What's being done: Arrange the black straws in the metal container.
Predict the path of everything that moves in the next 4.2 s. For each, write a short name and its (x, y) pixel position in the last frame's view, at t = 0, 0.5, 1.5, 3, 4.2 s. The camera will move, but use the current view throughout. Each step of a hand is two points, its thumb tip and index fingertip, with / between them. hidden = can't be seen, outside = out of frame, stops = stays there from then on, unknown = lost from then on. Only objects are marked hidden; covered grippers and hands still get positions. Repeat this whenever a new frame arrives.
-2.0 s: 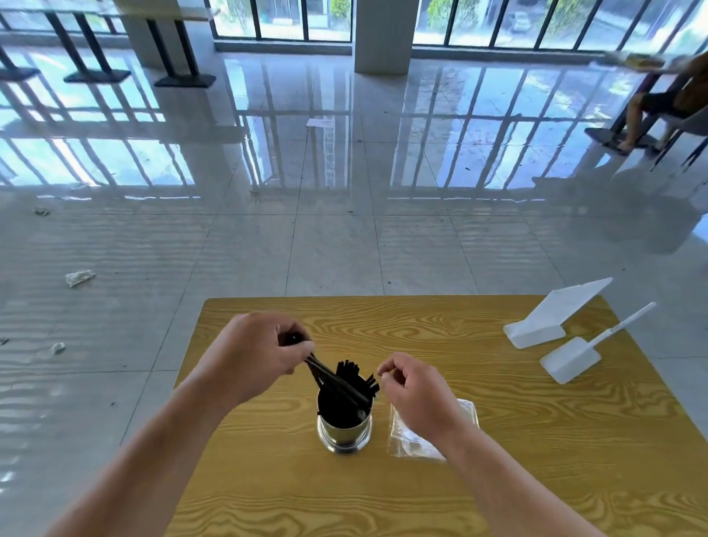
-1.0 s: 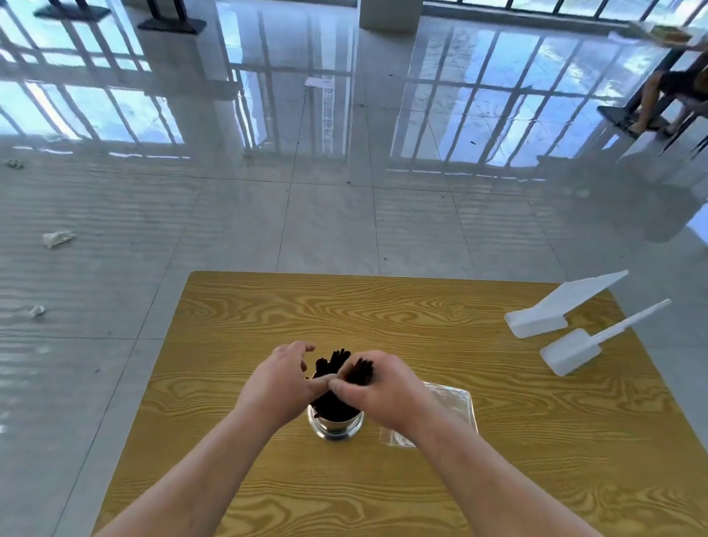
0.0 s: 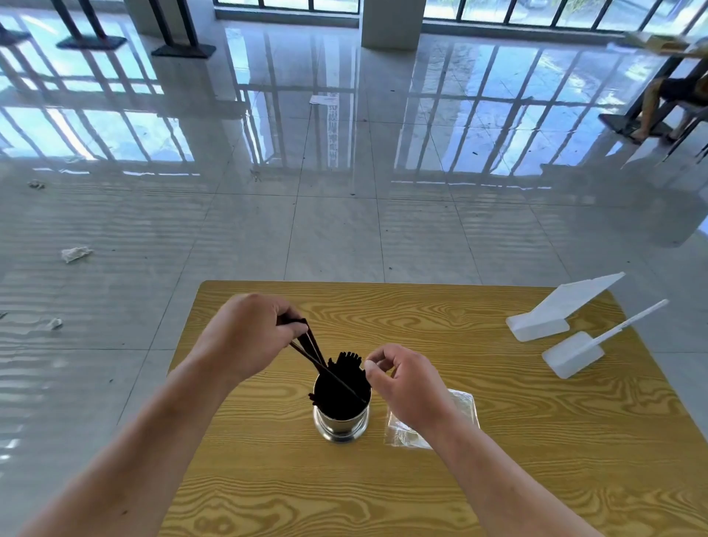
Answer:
single black straw: hidden (285, 323) (271, 332) stops
bunch of black straws: (316, 357) (333, 298) hidden hidden hidden
left hand: (304, 326)/(302, 328) (289, 285)/(286, 278) (342, 417)/(326, 345) (277, 292)/(273, 287) (351, 415)/(326, 347)
right hand: (366, 363)/(366, 373) (348, 325)/(324, 349) (357, 369)/(355, 364) (399, 338)/(394, 349) (352, 364)/(356, 341)

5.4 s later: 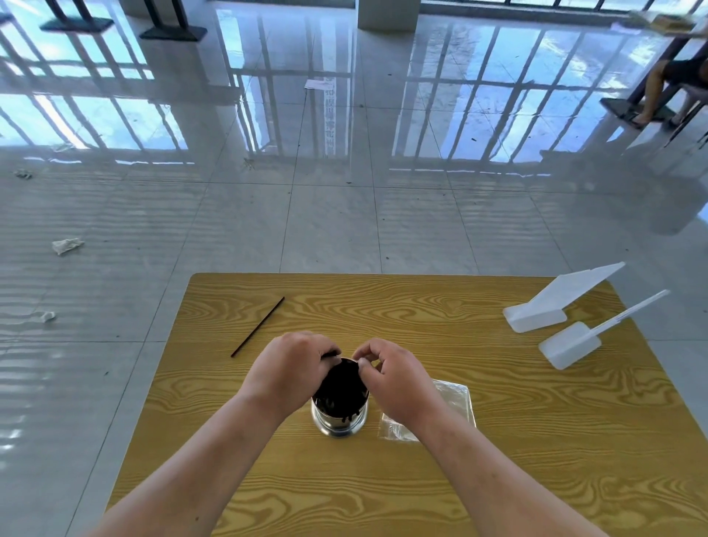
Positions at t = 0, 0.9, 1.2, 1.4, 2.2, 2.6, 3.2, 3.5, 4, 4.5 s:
bunch of black straws: (331, 358) (319, 287) (362, 313) (375, 328) hidden hidden hidden hidden hidden hidden
bunch of black straws: hidden hidden hidden hidden hidden (348, 369) (313, 348) (340, 292) (366, 355) hidden
left hand: (337, 353)/(340, 354) (242, 275)/(249, 267) (298, 335)/(302, 327) (311, 366)/(310, 352) (335, 368)/(338, 369) (340, 368)/(344, 375) (302, 319)/(304, 319) (283, 283)/(285, 273) (330, 400)/(321, 368) (345, 409)/(342, 404)
right hand: (361, 360)/(353, 362) (329, 365)/(335, 339) (371, 283)/(358, 298) (372, 304)/(368, 323) (356, 374)/(353, 365) (359, 374)/(357, 368) (378, 353)/(368, 359) (367, 312)/(355, 327) (367, 326)/(381, 358) (354, 380)/(360, 383)

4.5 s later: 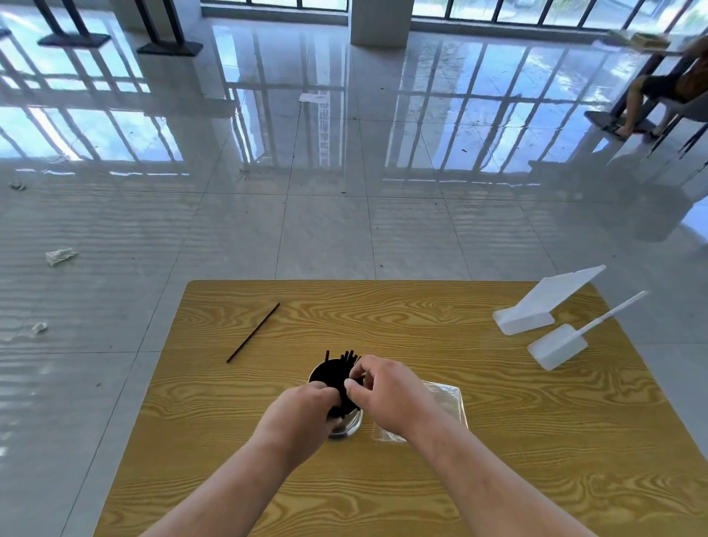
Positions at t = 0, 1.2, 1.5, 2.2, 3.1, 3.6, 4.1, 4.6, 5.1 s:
single black straw: (253, 333) (253, 333) (253, 333) (253, 333) (253, 333) (246, 328) (255, 331) (346, 323) hidden
bunch of black straws: hidden (328, 306) (369, 331) hidden hidden hidden hidden hidden hidden
left hand: (339, 410)/(335, 405) (270, 309)/(274, 301) (323, 358)/(323, 355) (322, 394)/(326, 387) (290, 340)/(291, 332) (245, 361)/(232, 356) (239, 364)/(232, 367) (322, 372)/(316, 362) (361, 355)/(355, 347)
right hand: (347, 380)/(353, 383) (345, 350)/(342, 334) (366, 302)/(358, 331) (346, 373)/(351, 363) (351, 311)/(338, 310) (333, 364)/(339, 363) (357, 359)/(360, 359) (346, 319)/(343, 346) (408, 357)/(409, 366)

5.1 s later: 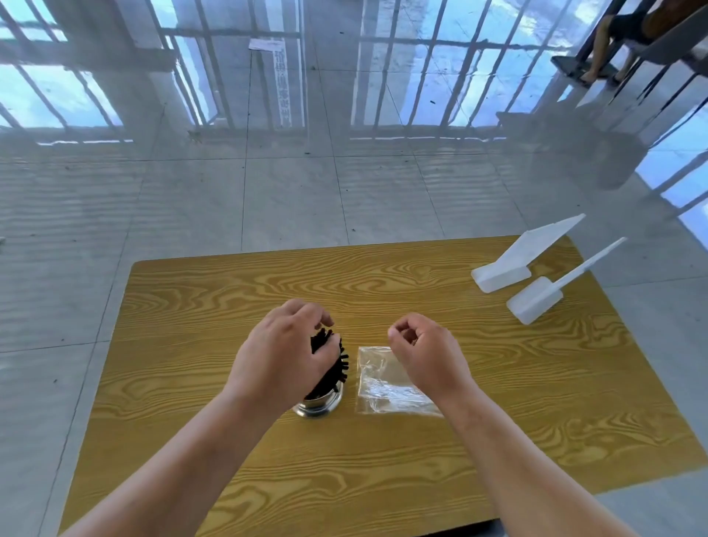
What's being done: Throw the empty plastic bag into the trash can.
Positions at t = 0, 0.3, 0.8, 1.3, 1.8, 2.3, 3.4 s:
clear plastic bag: (394, 383) (396, 382) (422, 334) (485, 431) outside outside hidden
left hand: (337, 334)/(330, 325) (402, 341)/(393, 331) (435, 379)/(433, 314) (493, 419)/(495, 406) outside/(561, 496) (540, 512)/(541, 455) (528, 511)/(536, 456)
right hand: (389, 329)/(390, 339) (402, 374)/(405, 334) (426, 340)/(426, 339) (507, 398)/(500, 371) (589, 525)/(600, 507) outside (467, 515)/(472, 493)

